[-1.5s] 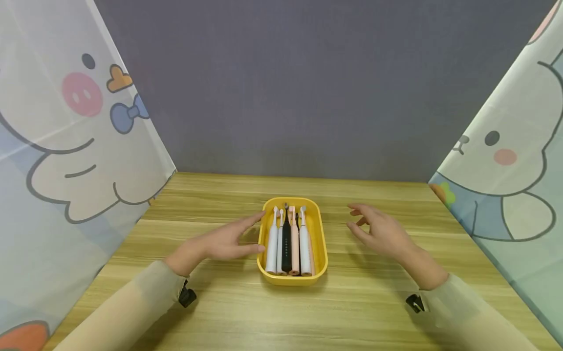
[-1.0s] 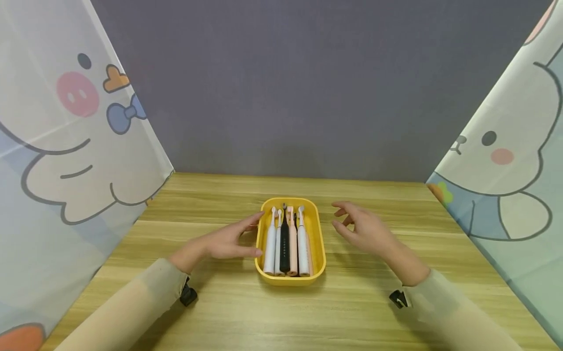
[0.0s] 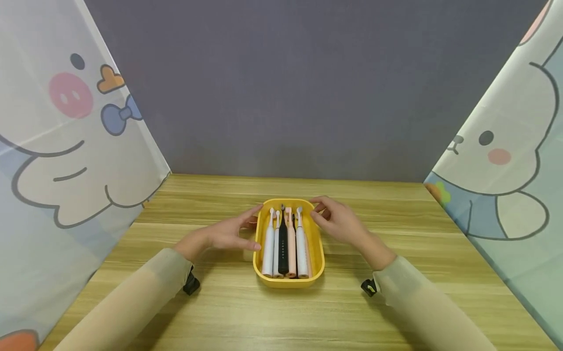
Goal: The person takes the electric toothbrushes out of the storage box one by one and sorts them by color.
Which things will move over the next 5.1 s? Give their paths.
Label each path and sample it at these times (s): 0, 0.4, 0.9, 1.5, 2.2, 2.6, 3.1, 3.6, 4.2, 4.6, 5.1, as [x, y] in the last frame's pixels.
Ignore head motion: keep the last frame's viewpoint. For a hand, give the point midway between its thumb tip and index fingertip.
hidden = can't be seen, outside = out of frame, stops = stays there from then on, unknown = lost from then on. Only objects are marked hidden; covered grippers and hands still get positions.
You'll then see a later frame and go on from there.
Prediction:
right hand: [311, 210] [305, 205] [296, 205] [284, 210] [283, 214] [282, 215] [280, 216] [280, 218] [276, 221] [275, 218] [278, 210]

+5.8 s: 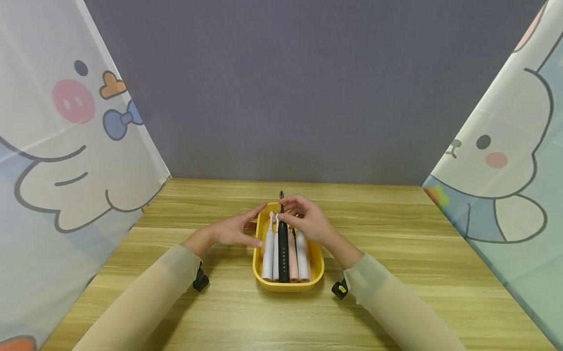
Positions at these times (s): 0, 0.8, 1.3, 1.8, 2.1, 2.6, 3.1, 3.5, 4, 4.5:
black electric toothbrush: [283, 242] [284, 241] [284, 240] [283, 240] [283, 240] [283, 241] [293, 222] [301, 213] [317, 199] [331, 194]
right hand: [277, 212] [282, 215] [281, 226] [280, 237] [281, 240] [282, 243] [291, 225] [301, 215] [315, 201] [330, 195]

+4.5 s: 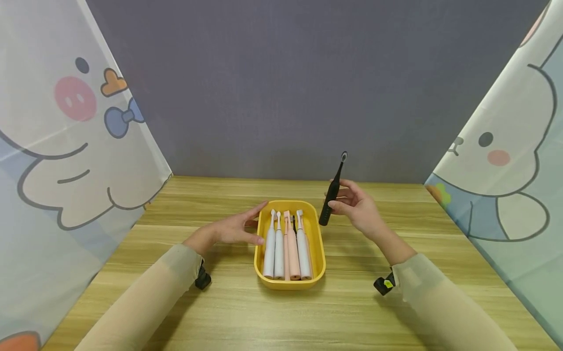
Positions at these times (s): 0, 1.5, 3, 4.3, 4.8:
right hand: [331, 193] [340, 186] [338, 185] [348, 187] [356, 197]

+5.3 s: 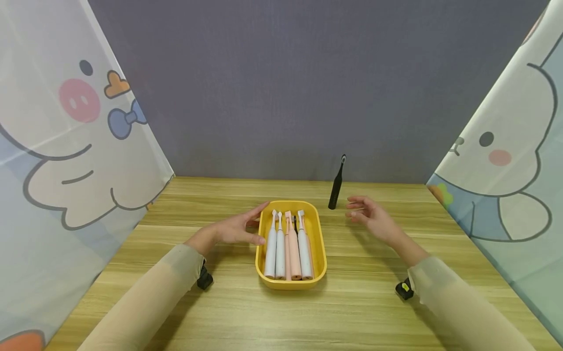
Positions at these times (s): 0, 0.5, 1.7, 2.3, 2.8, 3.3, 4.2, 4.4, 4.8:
right hand: [353, 208] [340, 207] [292, 205] [276, 209] [272, 213] [267, 224] stops

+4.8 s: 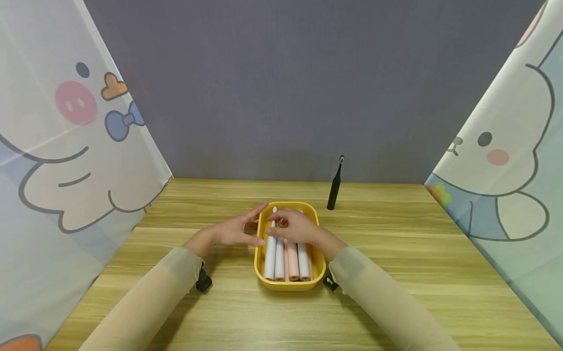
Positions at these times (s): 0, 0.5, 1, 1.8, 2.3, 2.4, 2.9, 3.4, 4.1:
right hand: [265, 229] [266, 225] [268, 222] [273, 218] [273, 222] [272, 225] [266, 236] stops

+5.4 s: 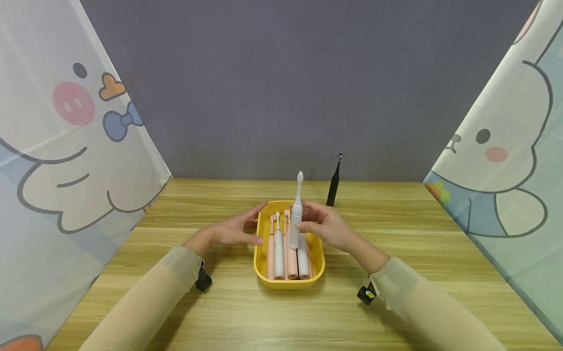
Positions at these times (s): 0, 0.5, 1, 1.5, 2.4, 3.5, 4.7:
white electric toothbrush: [296, 214] [310, 203] [327, 196] [351, 197] [374, 188] [377, 181] [377, 180]
right hand: [293, 218] [307, 207] [325, 199] [350, 199] [375, 188] [381, 181] [381, 181]

